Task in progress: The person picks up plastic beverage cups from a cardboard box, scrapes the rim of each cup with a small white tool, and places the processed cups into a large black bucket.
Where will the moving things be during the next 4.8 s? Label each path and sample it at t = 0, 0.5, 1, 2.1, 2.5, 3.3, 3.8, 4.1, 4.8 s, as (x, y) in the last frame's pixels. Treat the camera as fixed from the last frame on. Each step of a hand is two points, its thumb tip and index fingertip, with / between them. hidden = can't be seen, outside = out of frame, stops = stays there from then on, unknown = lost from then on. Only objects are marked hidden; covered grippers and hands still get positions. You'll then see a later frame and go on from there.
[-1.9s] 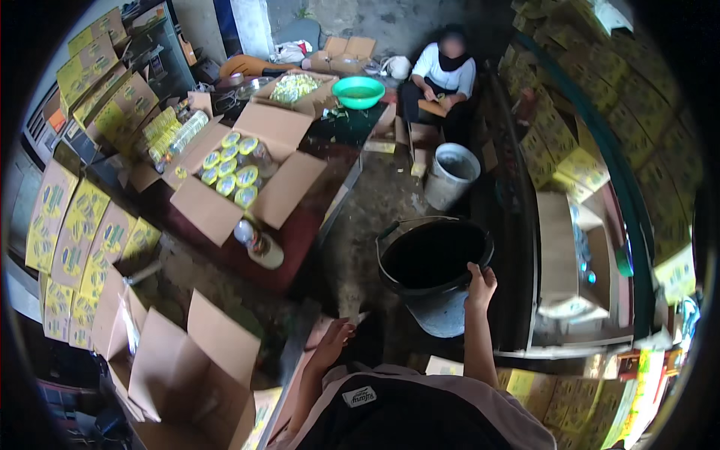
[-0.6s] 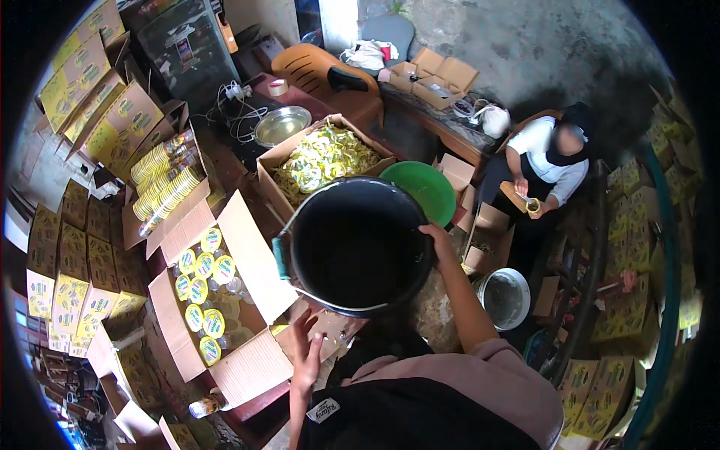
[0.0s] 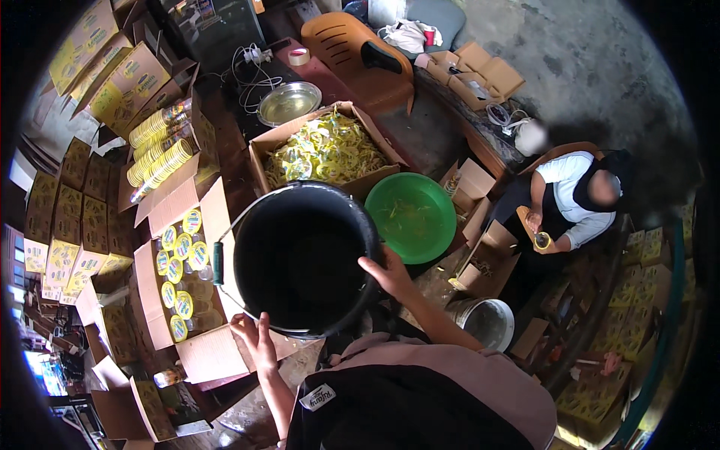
clear plastic cup with yellow lid: (214, 275) (214, 275) (214, 275) (214, 275) (199, 285) (168, 303) (196, 345) (239, 359) (276, 291)
small flat scraper blade: hidden (377, 236) (377, 236) (377, 236) (377, 236) (377, 236) (377, 236) (362, 225) (399, 215)
left hand: (262, 314)/(245, 313) (227, 365)/(224, 368) (240, 365)/(230, 370) (217, 290)/(205, 288) (218, 269)/(208, 266) (164, 322)/(169, 300) (205, 362)/(202, 338) (245, 381)/(234, 342) (282, 304)/(278, 275)
right hand: (362, 259)/(361, 251) (423, 226)/(421, 219) (423, 225)/(422, 223) (434, 224)/(431, 205) (441, 250)/(439, 231) (411, 250)/(410, 234) (405, 236)/(406, 226) (363, 231)/(366, 218) (396, 226)/(399, 218)

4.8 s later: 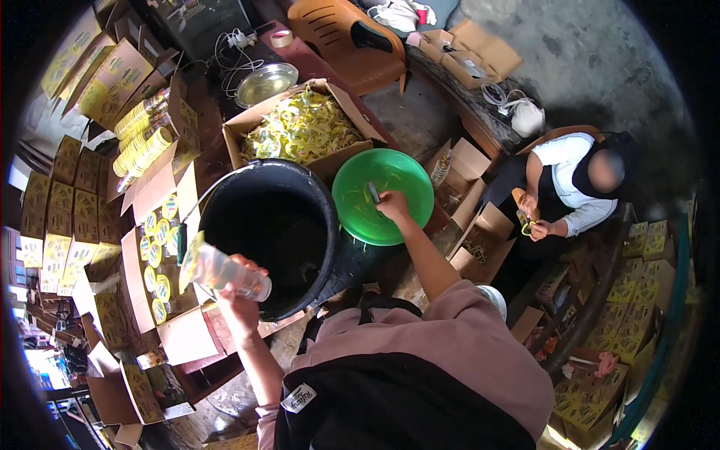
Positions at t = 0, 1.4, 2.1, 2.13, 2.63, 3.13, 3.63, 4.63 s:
clear plastic cup with yellow lid: (223, 272) (230, 240) (236, 243) (235, 242) (237, 240) (244, 243) (249, 249) (254, 246)
small flat scraper blade: (374, 193) (395, 162) (388, 180) (386, 182) (388, 185) (378, 174) (286, 173) (204, 261)
left hand: (228, 285)/(230, 256) (250, 247)/(232, 228) (255, 249)/(239, 233) (255, 248)/(240, 233) (256, 247)/(241, 234) (264, 253)/(243, 237) (269, 256)/(244, 238) (272, 255)/(238, 230)
right hand: (374, 206)/(377, 197) (392, 173)/(397, 175) (386, 177)/(389, 180) (385, 178)/(389, 179) (387, 177)/(392, 181) (382, 176)/(385, 172) (330, 180)/(328, 159) (266, 250)/(240, 242)

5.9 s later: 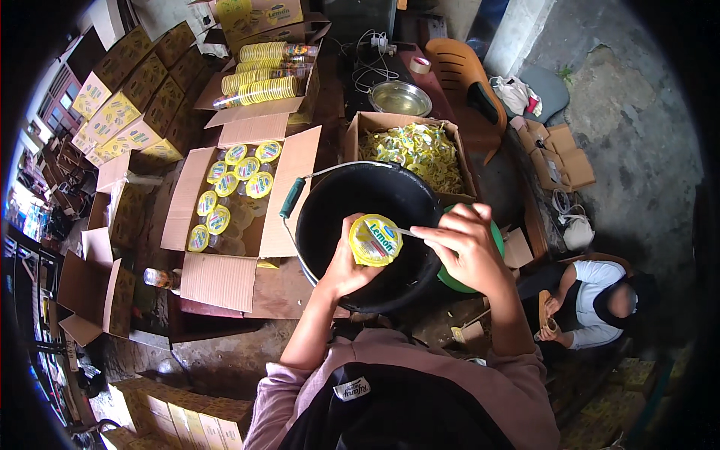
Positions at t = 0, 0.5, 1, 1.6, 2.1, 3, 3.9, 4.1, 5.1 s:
clear plastic cup with yellow lid: (375, 241) (376, 253) (377, 253) (379, 253) (378, 252) (343, 231) (337, 227) (330, 228) (340, 232)
small flat scraper blade: (405, 232) (389, 246) (391, 252) (395, 250) (405, 250) (435, 236) hidden hidden hidden
left hand: (388, 261)/(369, 217) (395, 274)/(376, 231) (395, 275)/(378, 232) (397, 272)/(378, 231) (395, 271)/(378, 230) (361, 240)/(368, 212) (352, 237)/(359, 218) (345, 237)/(352, 217) (354, 229)/(355, 220)
right hand: (432, 244)/(416, 234) (409, 255)/(392, 249) (412, 259)/(395, 255) (415, 257)/(399, 254) (433, 255)/(417, 253) (432, 238)/(437, 236) (467, 238)/(467, 239) (554, 263)/(550, 272) (617, 424)/(640, 394)

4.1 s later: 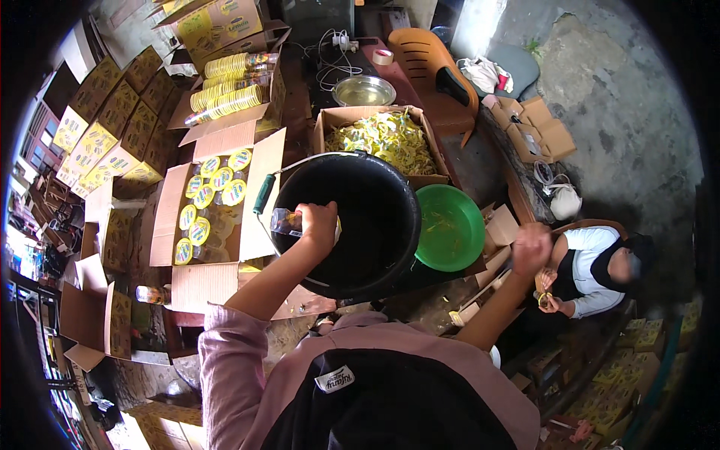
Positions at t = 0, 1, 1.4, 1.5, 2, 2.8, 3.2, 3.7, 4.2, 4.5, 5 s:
clear plastic cup with yellow lid: (305, 224) (315, 227) (316, 227) (317, 227) (319, 229) (334, 215) (333, 218) (338, 224) (335, 231) (340, 226) (342, 209)
small flat scraper blade: hidden hidden hidden hidden hidden hidden (417, 218) (456, 224) (451, 219) (454, 221) (441, 208)
left hand: (321, 231)/(325, 210) (329, 222)/(328, 213) (329, 231)/(330, 213) (329, 230)/(330, 212) (333, 240)/(334, 212) (332, 238)/(325, 202) (333, 236)/(327, 205) (336, 242)/(330, 216) (337, 252)/(328, 232) (345, 240)/(330, 220) (348, 222)/(337, 201)
right hand: (536, 230)/(533, 239) (625, 389)/(647, 351) unknown

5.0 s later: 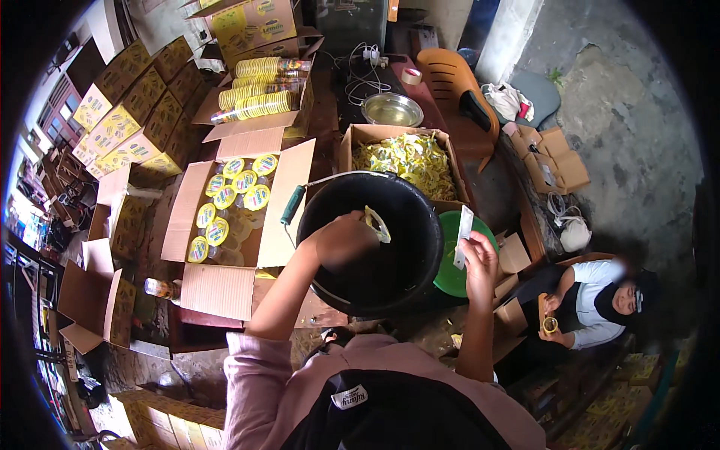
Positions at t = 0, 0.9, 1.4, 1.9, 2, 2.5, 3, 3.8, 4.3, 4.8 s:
clear plastic cup with yellow lid: (367, 228) (372, 255) (376, 256) (384, 249) (383, 247) (388, 246) (393, 248) (393, 248) (386, 239) (390, 245)
small flat scraper blade: (464, 236) (394, 247) (397, 246) (401, 243) (402, 241) (409, 237) (416, 233) (416, 233) (409, 230) (407, 236)
left hand: (372, 242)/(362, 220) (379, 276)/(359, 234) (381, 277)/(361, 235) (390, 275)/(369, 230) (389, 273)/(367, 229) (395, 270)/(381, 230) (399, 275)/(390, 233) (400, 280)/(400, 234) (402, 263)/(385, 217) (400, 272)/(393, 228)
right hand: (462, 243)/(466, 232) (417, 257)/(413, 247) (415, 254)/(406, 243) (425, 244)/(420, 228) (429, 242)/(425, 225) (430, 238)/(428, 217) (430, 237)/(424, 216) stops

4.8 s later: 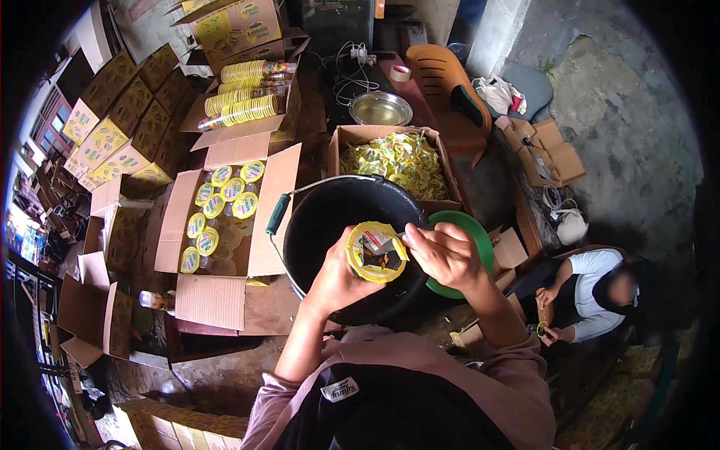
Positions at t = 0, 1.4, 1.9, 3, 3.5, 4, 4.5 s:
clear plastic cup with yellow lid: (376, 253) (371, 251) (372, 255) (375, 263) (369, 252) (371, 260) (376, 269)
left hand: (387, 279)/(378, 235) (381, 279)/(372, 234) (380, 281)/(373, 239) (385, 291)/(391, 245) (390, 266)/(369, 230) (389, 277)/(375, 242) (385, 297)/(390, 259)

